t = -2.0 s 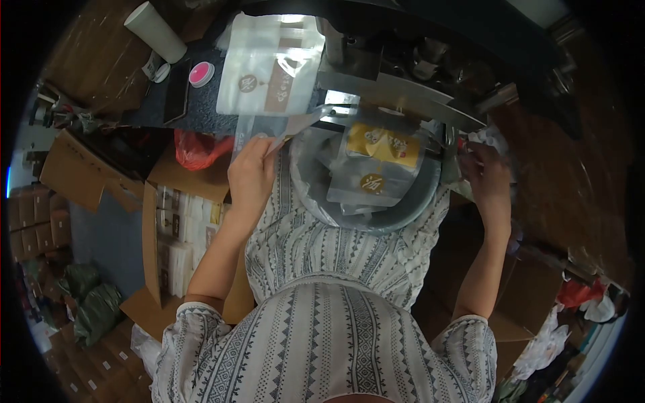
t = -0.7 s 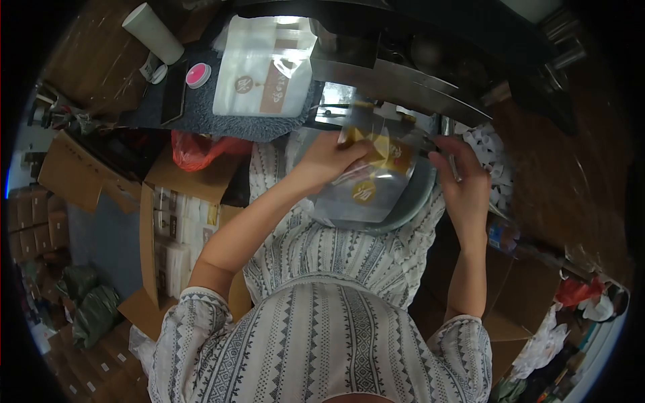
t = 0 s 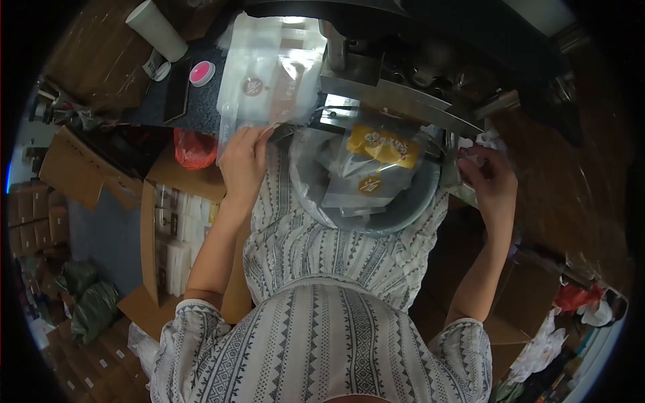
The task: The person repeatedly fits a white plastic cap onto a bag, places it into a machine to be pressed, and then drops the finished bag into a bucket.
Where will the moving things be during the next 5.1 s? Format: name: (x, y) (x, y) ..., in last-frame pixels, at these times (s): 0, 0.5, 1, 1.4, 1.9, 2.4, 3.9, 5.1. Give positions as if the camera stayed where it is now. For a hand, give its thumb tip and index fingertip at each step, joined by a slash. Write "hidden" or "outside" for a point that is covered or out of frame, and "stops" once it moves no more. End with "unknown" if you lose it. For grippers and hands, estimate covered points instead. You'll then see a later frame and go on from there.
clear pouch with yellow label: (260, 116) (334, 164) (374, 176) (376, 160) hidden hidden hidden hidden
clear pouch with yellow label: hidden (270, 76) (270, 76) (265, 107) (325, 165) (376, 171) hidden hidden
clear pouch with yellow label: hidden hidden hidden hidden (268, 84) (268, 84) (375, 169) hidden
clear pouch with yellow label: hidden hidden hidden hidden hidden hidden (269, 72) (344, 172)
white plastic spout cap: (465, 154) (380, 168) hidden hidden hidden hidden hidden hidden
white plastic spout cap: hidden hidden hidden (465, 161) (374, 164) hidden hidden hidden
white plastic spout cap: hidden hidden hidden hidden hidden hidden (476, 155) (392, 165)
left hand: (266, 134)/(265, 130) (318, 185)/(322, 176) (369, 134)/(372, 147) (282, 138)/(276, 125) (321, 185)/(325, 177) (369, 138)/(368, 155) (376, 136)/(377, 146) (350, 190)/(352, 183)
right hand: (463, 163)/(471, 152) (374, 177)/(379, 154) (463, 151)/(467, 139) (459, 165)/(465, 148) (371, 173)/(373, 146) (463, 166)/(467, 152) (465, 162)/(472, 145) (385, 177)/(387, 153)

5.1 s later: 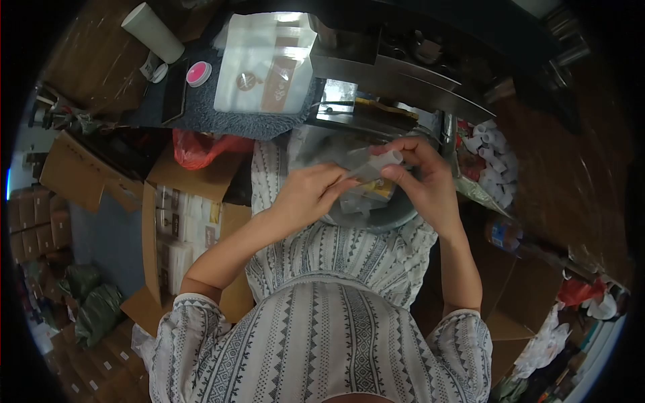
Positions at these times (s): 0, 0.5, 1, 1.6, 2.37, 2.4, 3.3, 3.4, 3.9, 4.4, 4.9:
clear pouch with yellow label: (341, 166) (373, 164) (372, 158) hidden hidden hidden hidden hidden hidden hidden hidden
clear pouch with yellow label: (264, 70) (264, 70) (268, 123) (362, 180) (373, 159) (373, 159) hidden hidden hidden hidden hidden
clear pouch with yellow label: hidden hidden hidden (264, 69) (258, 102) (258, 106) (375, 165) (374, 167) (372, 159) hidden hidden
clear pouch with yellow label: hidden hidden hidden hidden hidden hidden (264, 70) (264, 70) (267, 131) (367, 166) (373, 154)
clear pouch with yellow label: hidden hidden hidden hidden hidden hidden hidden hidden hidden (263, 70) (259, 100)
white plastic spout cap: hidden hidden (453, 156) (389, 130) hidden hidden hidden hidden hidden hidden hidden
white plastic spout cap: hidden hidden hidden hidden hidden hidden (473, 149) (465, 148) (404, 144) hidden hidden
left hand: (348, 185)/(350, 178) (352, 127)/(344, 122) (268, 144)/(272, 132) (362, 169)/(359, 168) (277, 140)/(277, 116) (273, 140)/(274, 118) (371, 131)/(371, 141) (363, 130)/(361, 134) (267, 143)/(269, 132) (369, 140)/(366, 149) (279, 131)/(275, 113)
right hand: (381, 170)/(384, 147) (468, 145)/(473, 133) (447, 161)/(456, 146) (403, 156)/(408, 130) (466, 132)/(469, 130) (466, 131)/(469, 129) (470, 154)/(473, 138) (470, 146)/(471, 130) (406, 156)/(414, 137) (431, 155)/(439, 131) (479, 161)/(483, 149)

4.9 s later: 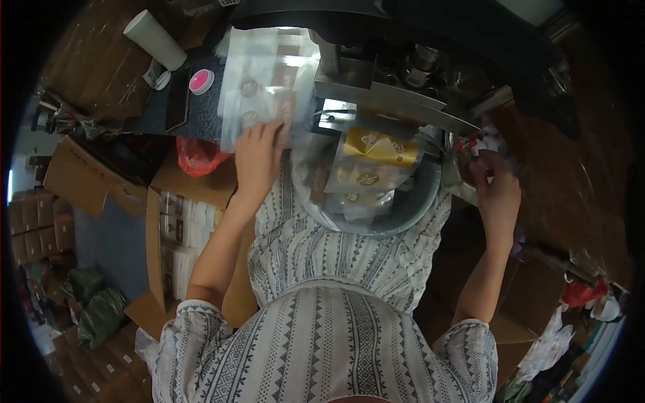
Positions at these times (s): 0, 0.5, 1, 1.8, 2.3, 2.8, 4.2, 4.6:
clear pouch with yellow label: (262, 109) (337, 178) (362, 177) (366, 162) (366, 162) (366, 162) hidden hidden
clear pouch with yellow label: hidden hidden hidden hidden hidden (261, 99) (366, 178) (374, 167)
stack of clear pouches: (268, 73) (268, 73) (268, 73) (268, 73) (258, 78) (263, 85) stops
white plastic spout cap: hidden (367, 168) (393, 172) (379, 158) (370, 149) (370, 149) hidden hidden
left hand: (282, 139)/(277, 122) (336, 196)/(337, 188) (339, 179)/(337, 174) (307, 96)/(311, 110) (294, 80)/(279, 66) (289, 145)/(279, 115) (360, 166)/(354, 166) (329, 125)/(323, 116)
right hand: (481, 167)/(484, 154) (371, 183)/(366, 161) (403, 177)/(400, 161) (356, 213)/(353, 189) (356, 212)/(354, 196) (475, 168)/(476, 161) (420, 145)/(425, 127) (476, 156)/(476, 148)

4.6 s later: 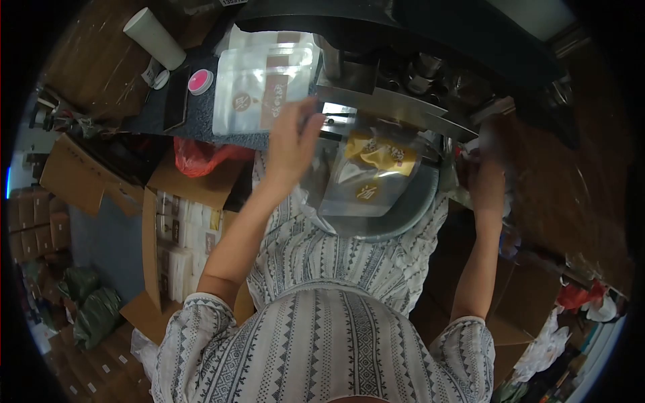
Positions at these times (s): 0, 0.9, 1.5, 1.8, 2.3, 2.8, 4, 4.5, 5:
clear pouch with yellow label: (260, 96) (326, 166) (372, 180) (372, 174) (372, 174) hidden hidden hidden hidden
clear pouch with yellow label: hidden (261, 97) (261, 97) (261, 106) (308, 169) (373, 173) hidden hidden hidden
clear pouch with yellow label: hidden hidden hidden hidden hidden hidden (356, 187) (374, 174) (373, 169)
clear pouch with yellow label: hidden hidden hidden hidden hidden hidden (264, 82) (264, 82) (274, 134)
white plastic spout cap: hidden (400, 162) (393, 152) (388, 147) (381, 138) hidden hidden hidden hidden
left hand: (329, 128)/(323, 119) (330, 180)/(328, 175) (373, 142)/(371, 151) (290, 130)/(278, 120) (299, 175)/(301, 166) (371, 144)/(372, 149) (355, 193)/(353, 185) (374, 132)/(374, 146) (269, 151)/(267, 137)
right hand: (473, 160)/(474, 152) (408, 170)/(405, 151) (465, 159)/(468, 142) (472, 154)/(473, 145) (396, 170)/(384, 155) (465, 160)/(468, 143) (400, 168)/(401, 159) (451, 169)/(461, 155) (464, 170)/(469, 157)

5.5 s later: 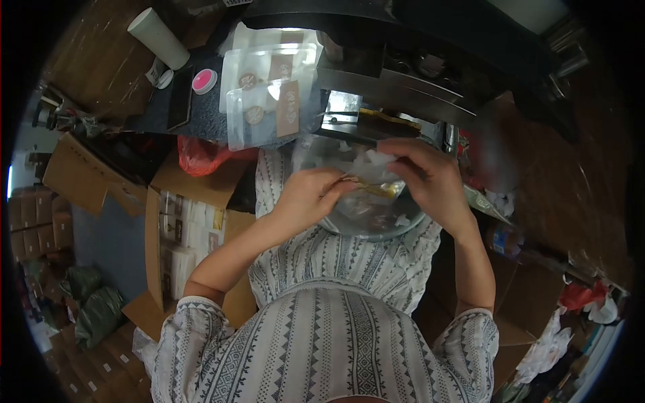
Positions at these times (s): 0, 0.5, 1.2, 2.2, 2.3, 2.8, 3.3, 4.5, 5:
clear pouch with yellow label: (343, 174) (367, 183) (376, 166) hidden hidden hidden hidden hidden hidden
clear pouch with yellow label: (264, 113) (264, 113) (267, 127) (374, 169) (377, 166) (377, 166) (377, 166) hidden hidden
clear pouch with yellow label: hidden hidden hidden hidden hidden hidden (266, 136) (373, 172) (374, 172)
clear pouch with yellow label: hidden hidden hidden hidden hidden hidden hidden (264, 110) (266, 131)
stack of clear pouches: (270, 71) (270, 71) (270, 71) (270, 71) (270, 71) (267, 93) stops
white plastic spout cap: (380, 157) (398, 153) hidden hidden hidden hidden hidden hidden hidden
left hand: (347, 188)/(345, 182) (366, 183)/(361, 182) (272, 144)/(272, 130) (361, 137)/(366, 143) (322, 105)/(324, 109) (292, 69)/(279, 53) (273, 164)/(272, 150) (371, 137)/(373, 147) (274, 152)/(269, 147)
right hand: (393, 169)/(382, 153) (406, 170)/(401, 149) (471, 169)/(473, 157) (475, 151)/(480, 140) (473, 155)/(477, 141) (474, 161)/(474, 153) (465, 163)/(471, 147) (467, 164)/(472, 149) (457, 170)/(458, 156)

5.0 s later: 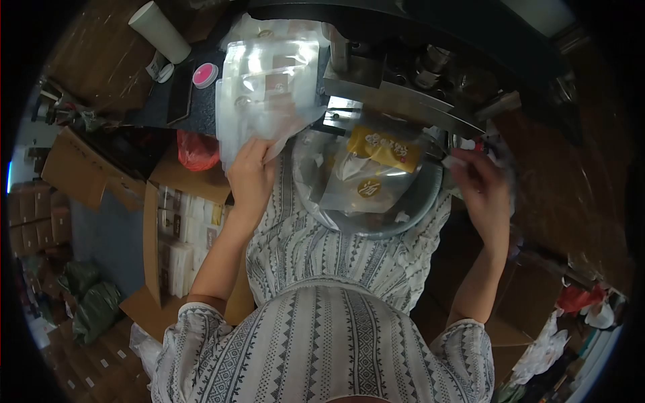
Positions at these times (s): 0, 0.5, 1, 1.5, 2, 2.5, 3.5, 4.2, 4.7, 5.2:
clear pouch with yellow label: (267, 126) (273, 148) (351, 174) (375, 178) (373, 170) hidden hidden hidden hidden hidden
clear pouch with yellow label: hidden hidden (257, 109) (257, 109) (273, 139) (324, 163) (378, 170) (378, 170) hidden hidden
clear pouch with yellow label: hidden hidden hidden hidden hidden (253, 116) (253, 116) (274, 135) (264, 133) (363, 188)
white plastic spout cap: (453, 162) (367, 148) (395, 164) hidden hidden hidden hidden hidden hidden hidden
white plastic spout cap: hidden hidden hidden hidden (404, 152) (390, 164) hidden hidden hidden hidden
white plastic spout cap: hidden hidden hidden hidden hidden hidden hidden (374, 150) (381, 145) (388, 138)
left hand: (274, 147)/(270, 142) (275, 154)/(278, 142) (359, 181)/(356, 175) (375, 134)/(376, 147) (276, 151)/(278, 141) (330, 179)/(332, 172) (319, 127)/(312, 116) (275, 154)/(279, 144) (269, 147)/(270, 137) (361, 173)/(360, 167)
right hand: (460, 170)/(461, 155) (369, 160)/(373, 141) (398, 167)/(397, 154) (471, 148)/(475, 139) (418, 166)/(412, 142) (396, 177)/(388, 160) (479, 164)/(481, 155) (388, 160)/(382, 139) (395, 158)/(392, 137) (406, 162)/(404, 136)

